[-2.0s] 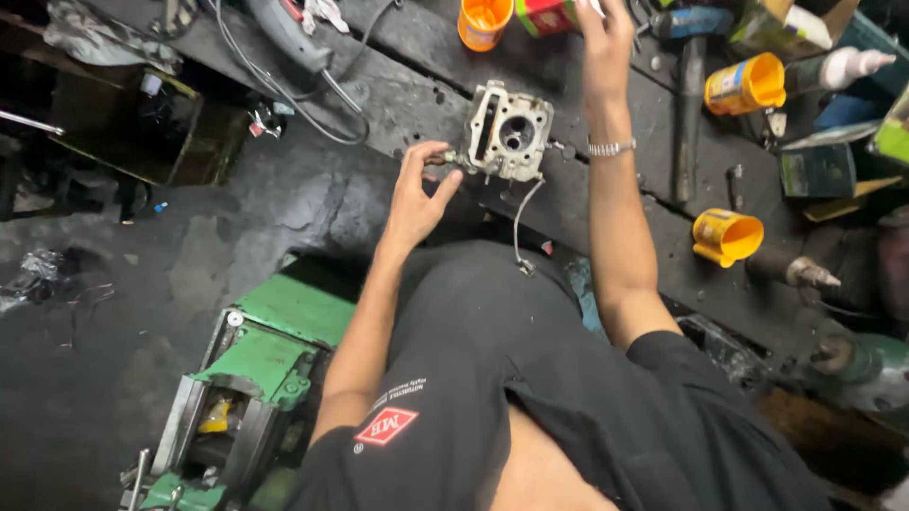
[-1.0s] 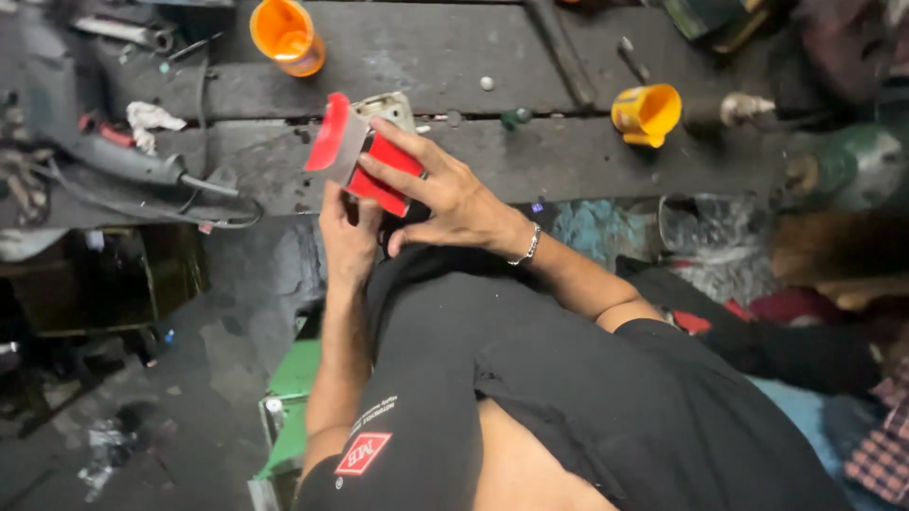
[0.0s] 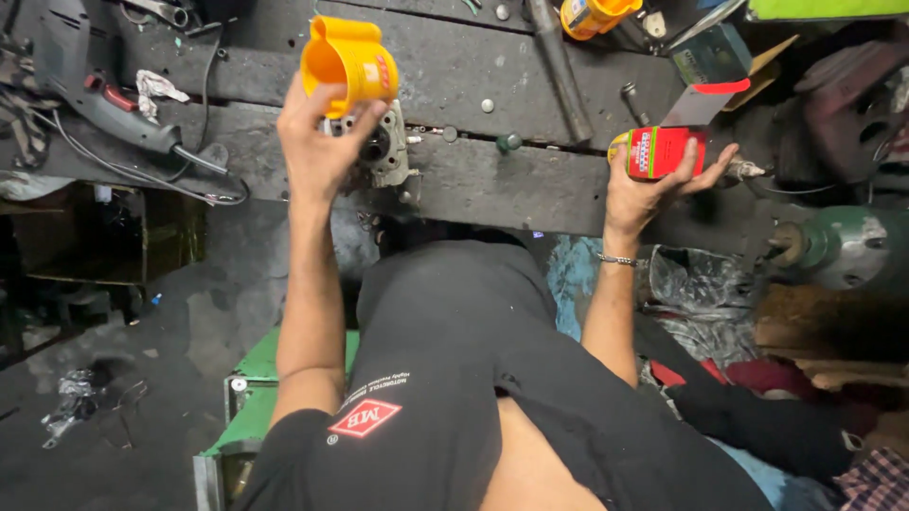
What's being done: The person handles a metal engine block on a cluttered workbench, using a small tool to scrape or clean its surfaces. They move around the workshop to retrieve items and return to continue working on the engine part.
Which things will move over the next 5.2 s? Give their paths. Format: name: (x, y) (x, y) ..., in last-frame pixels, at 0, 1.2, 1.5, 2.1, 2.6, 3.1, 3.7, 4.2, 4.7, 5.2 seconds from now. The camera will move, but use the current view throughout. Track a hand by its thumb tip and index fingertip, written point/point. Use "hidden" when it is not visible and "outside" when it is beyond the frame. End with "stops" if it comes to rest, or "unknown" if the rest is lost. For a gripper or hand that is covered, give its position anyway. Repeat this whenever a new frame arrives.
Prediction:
small red cardboard box: (668, 148) (463, 371) (460, 383) outside outside outside outside outside outside outside
yellow plastic container: (348, 68) (388, 263) (388, 277) (283, 460) outside outside outside outside outside outside
yellow plastic container: (619, 148) (436, 307) (443, 322) (351, 472) outside outside outside outside outside outside
yellow plastic container: (596, 13) (596, 13) outside (384, 94) (325, 499) outside hidden hidden hidden hidden
left hand: (381, 104)/(354, 87) (388, 295)/(424, 275) (393, 311)/(418, 287) (315, 484)/(320, 451) outside outside outside outside outside outside
right hand: (624, 138)/(699, 134) (515, 343)/(479, 333) (551, 45)/outside (411, 137)/(400, 103) outside outside outside outside outside outside

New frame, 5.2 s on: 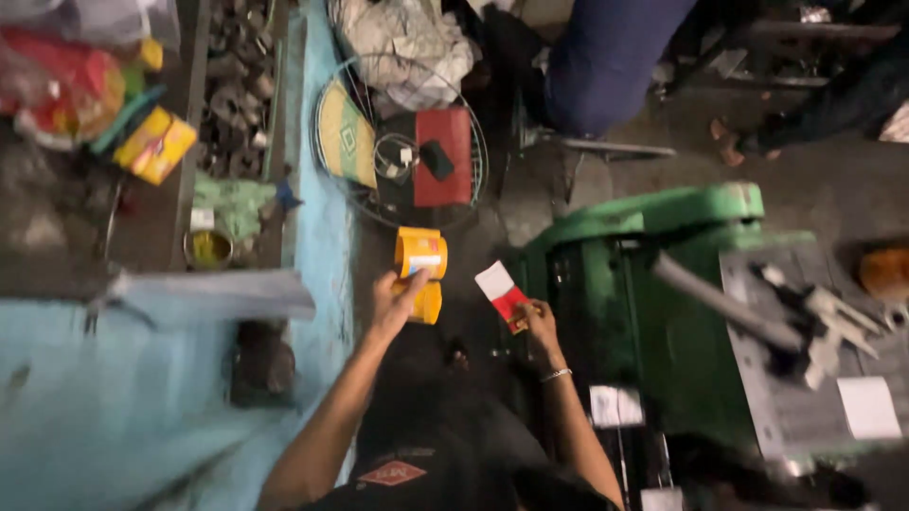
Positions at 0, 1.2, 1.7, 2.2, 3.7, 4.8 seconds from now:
yellow plastic container: (420, 253) (378, 94) outside hidden hidden hidden
yellow plastic container: (423, 301) (389, 121) (409, 12) hidden hidden hidden
left hand: (424, 275)/(421, 274) (378, 93)/(383, 116) outside outside (490, 430)/(484, 423) outside
right hand: (517, 296)/(521, 294) (425, 30)/(426, 33) (474, 149)/(470, 159) (484, 161)/(488, 174) (416, 505)/(413, 497) outside

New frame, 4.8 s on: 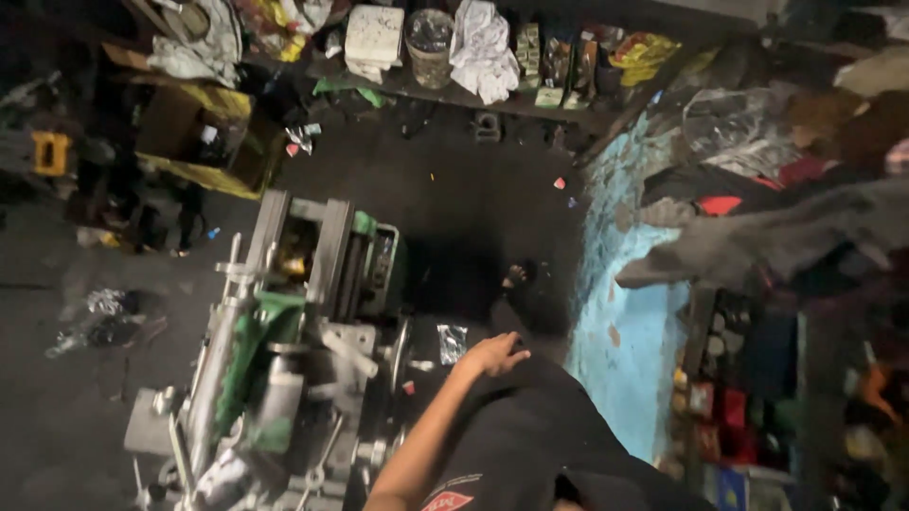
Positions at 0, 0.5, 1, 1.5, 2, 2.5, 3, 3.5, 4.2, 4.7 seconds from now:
left hand: (527, 354)/(516, 339) (547, 185)/(536, 175) (555, 42)/(550, 27) outside outside outside outside outside outside outside
right hand: (548, 370)/(543, 379) (587, 133)/(575, 147) (572, 18)/(560, 20) outside outside outside outside outside outside outside

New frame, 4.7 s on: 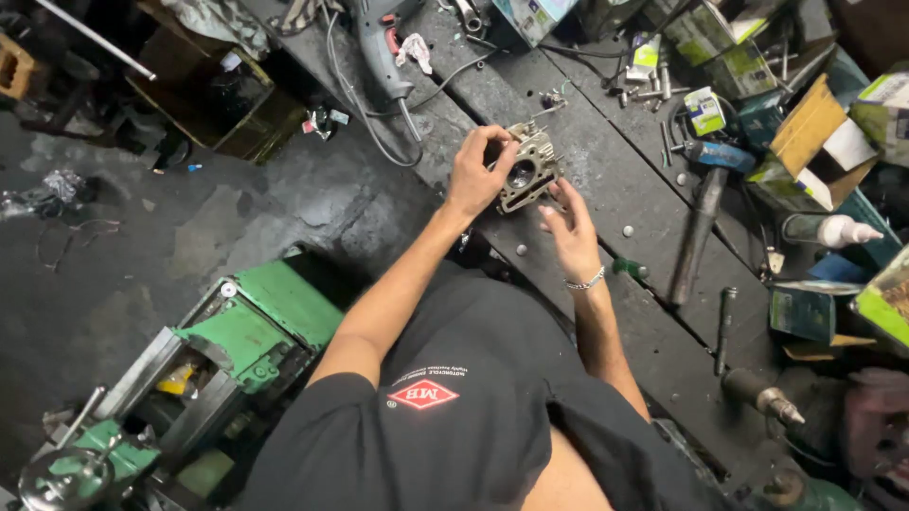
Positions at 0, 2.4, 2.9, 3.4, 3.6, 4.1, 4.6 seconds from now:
metal engine cylinder head: (523, 169) (509, 174) (538, 156) (530, 175) stops
small metal scraper tool: hidden hidden (628, 186) (541, 191) (546, 186) (541, 194) (536, 191)
right hand: (548, 210)/(562, 180) (568, 192)/(568, 180) (631, 173)/(622, 158) (545, 204)/(547, 194) (550, 200)/(549, 190) (559, 193)/(559, 186) (550, 188)/(551, 181)

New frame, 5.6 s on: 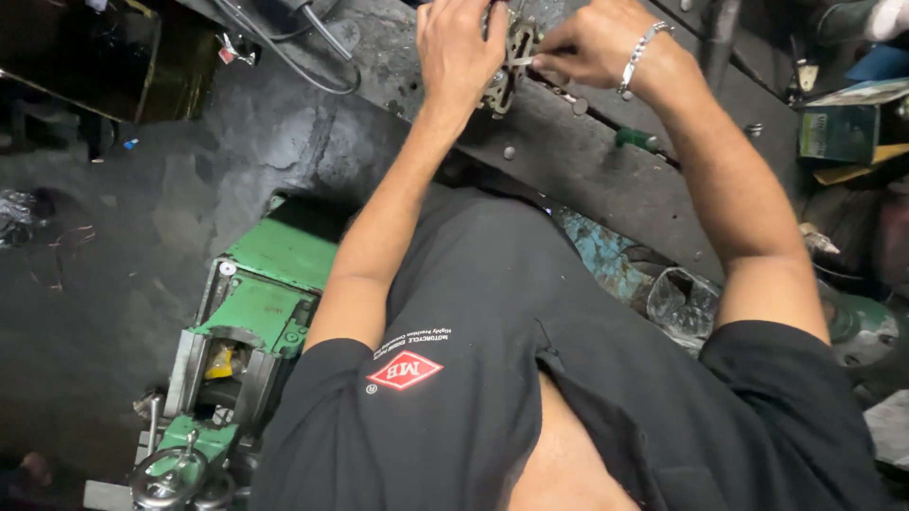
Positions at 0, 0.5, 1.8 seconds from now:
small metal scraper tool: (528, 61) (524, 82) (534, 74)
right hand: (534, 67)/(541, 58) (536, 75)/(540, 71) (545, 78)/(564, 74)

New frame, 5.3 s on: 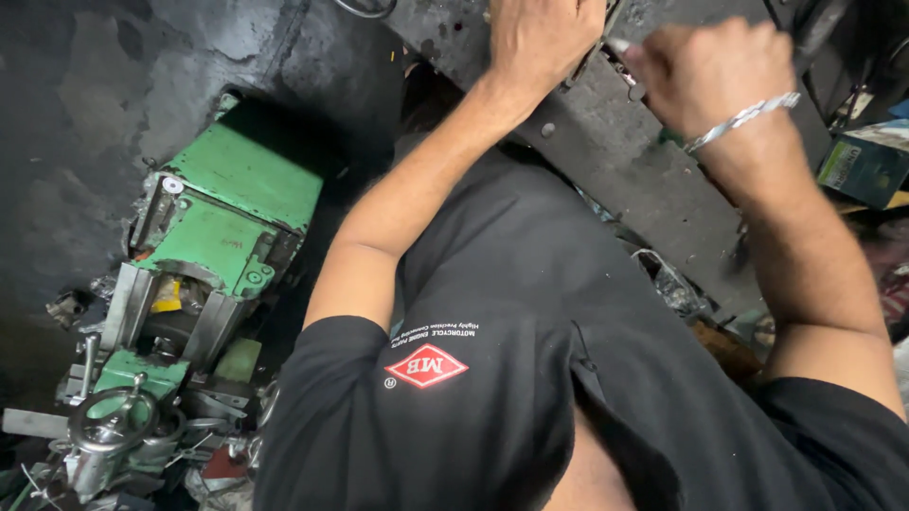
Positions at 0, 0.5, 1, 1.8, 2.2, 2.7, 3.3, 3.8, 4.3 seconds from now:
metal engine cylinder head: hidden hidden hidden (571, 12) (569, 6) (610, 30) outside outside (559, 29)
small metal scraper tool: (621, 47) (654, 25) (622, 53) (606, 48) (591, 57) (624, 62) (626, 85) (628, 106) (578, 69)
right hand: (648, 44)/(670, 51) (650, 48)/(669, 63) (627, 52)/(636, 54) (622, 59)/(624, 66) (618, 68)/(611, 67) (625, 90)/(637, 97) outside/(639, 10) (643, 121)/(655, 143) (586, 84)/(605, 69)

